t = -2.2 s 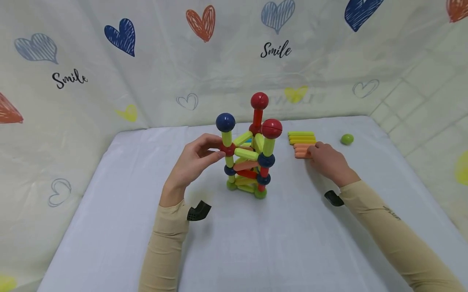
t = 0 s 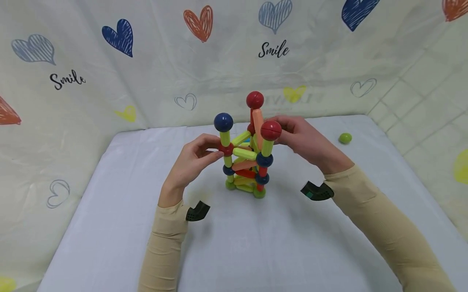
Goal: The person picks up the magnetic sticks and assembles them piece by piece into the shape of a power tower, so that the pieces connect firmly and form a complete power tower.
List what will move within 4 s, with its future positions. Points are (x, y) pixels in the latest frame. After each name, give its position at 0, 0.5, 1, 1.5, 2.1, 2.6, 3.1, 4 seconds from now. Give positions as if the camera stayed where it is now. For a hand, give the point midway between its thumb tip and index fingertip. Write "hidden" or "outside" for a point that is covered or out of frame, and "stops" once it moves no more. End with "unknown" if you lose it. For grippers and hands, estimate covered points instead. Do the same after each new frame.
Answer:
long orange magnetic stick: (258, 127) (239, 124) stops
long orange magnetic stick: (303, 150) (303, 150) (303, 150) (303, 150) (301, 152) (285, 159) (268, 136) (243, 121)
left hand: (228, 148) (229, 149) (234, 163) (233, 156) (228, 135) (228, 139) stops
right hand: (269, 131) (265, 189) (267, 178) (278, 162) (315, 154) (290, 159) (271, 135) (276, 115)

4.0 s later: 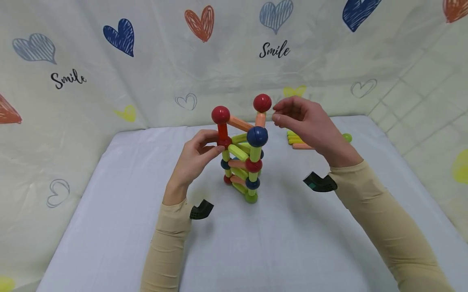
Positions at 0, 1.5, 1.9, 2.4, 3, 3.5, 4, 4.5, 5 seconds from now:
long orange magnetic stick: (302, 146) (302, 146) (302, 146) (302, 146) (297, 158) (247, 214) (248, 213) (269, 146) (258, 131)
left hand: (229, 141) (227, 148) (231, 160) (223, 139) (227, 130) (225, 129) (226, 134) (227, 137) (227, 138)
right hand: (278, 115) (260, 196) (264, 180) (297, 154) (305, 159) (250, 216) (253, 218) (273, 143) (262, 129)

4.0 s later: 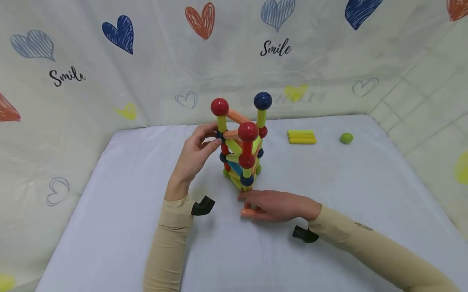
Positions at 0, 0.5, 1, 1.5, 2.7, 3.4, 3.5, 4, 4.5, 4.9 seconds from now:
magnetic stick and ball tower: (241, 152) (241, 152) (241, 153) (241, 153) (233, 153) (228, 157) stops
long orange magnetic stick: (250, 213) (273, 144) (262, 129) (260, 125) (220, 125) stops
short lime green magnetic stick: hidden hidden hidden hidden hidden hidden hidden hidden (257, 111) (248, 93)
left hand: (227, 132) (228, 136) (228, 137) (228, 136) (221, 156) (208, 129) stops
right hand: (254, 218) (274, 142) (264, 128) (261, 131) (257, 188) (259, 149) (258, 149) (257, 151) (262, 116) (256, 96)

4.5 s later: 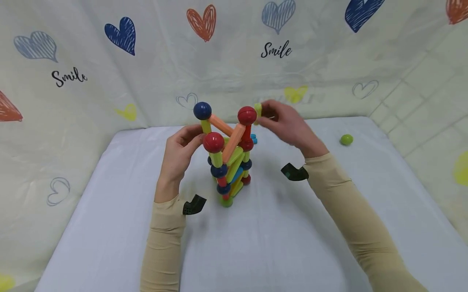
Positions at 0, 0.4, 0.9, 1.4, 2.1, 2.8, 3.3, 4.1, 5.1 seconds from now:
short lime green magnetic stick: (257, 113) (249, 96) (249, 95) (229, 83) stops
short blue magnetic stick: (254, 141) (254, 141) (254, 141) (254, 141) (263, 182) (256, 178) (255, 167) (246, 111) (235, 116)
left hand: (210, 131) (211, 131) (210, 131) (210, 131) (211, 131) (213, 141) (213, 149) stops
right hand: (262, 118) (256, 98) (260, 94) (255, 141) (270, 182) (261, 177) (263, 171) (254, 110) (248, 116)

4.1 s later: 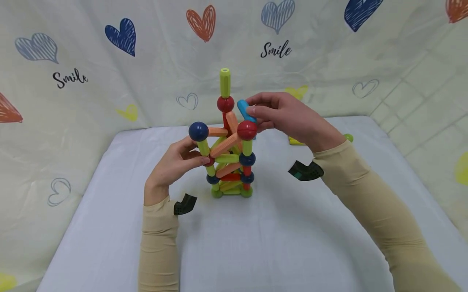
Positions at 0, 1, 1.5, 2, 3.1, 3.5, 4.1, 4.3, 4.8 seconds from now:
short lime green magnetic stick: (225, 83) (225, 83) (225, 83) (225, 83) (228, 102) (221, 115) stops
short blue magnetic stick: (246, 111) (235, 116) (229, 133) stops
left hand: (215, 151) (215, 151) (213, 152) (210, 139) stops
right hand: (253, 109) (247, 115) (252, 183) unknown

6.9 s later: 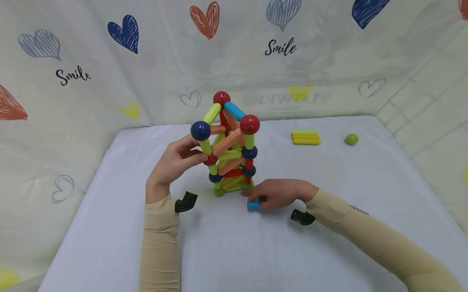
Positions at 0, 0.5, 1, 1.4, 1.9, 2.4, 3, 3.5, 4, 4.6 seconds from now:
short blue magnetic stick: (254, 206) (260, 132) (245, 114) (240, 112) (237, 112) (238, 106) stops
long yellow magnetic stick: (306, 142) (306, 142) (306, 142) (306, 142) (306, 142) (306, 142) (306, 142) (306, 142) (301, 142) (298, 150)
left hand: (215, 152) (200, 134) (210, 136) (211, 139) (210, 139) (210, 140) (213, 146) (221, 151) stops
right hand: (258, 204) (263, 135) (250, 116) (244, 115) (243, 116) (256, 167) (254, 192) (296, 153) (315, 145) (308, 149)

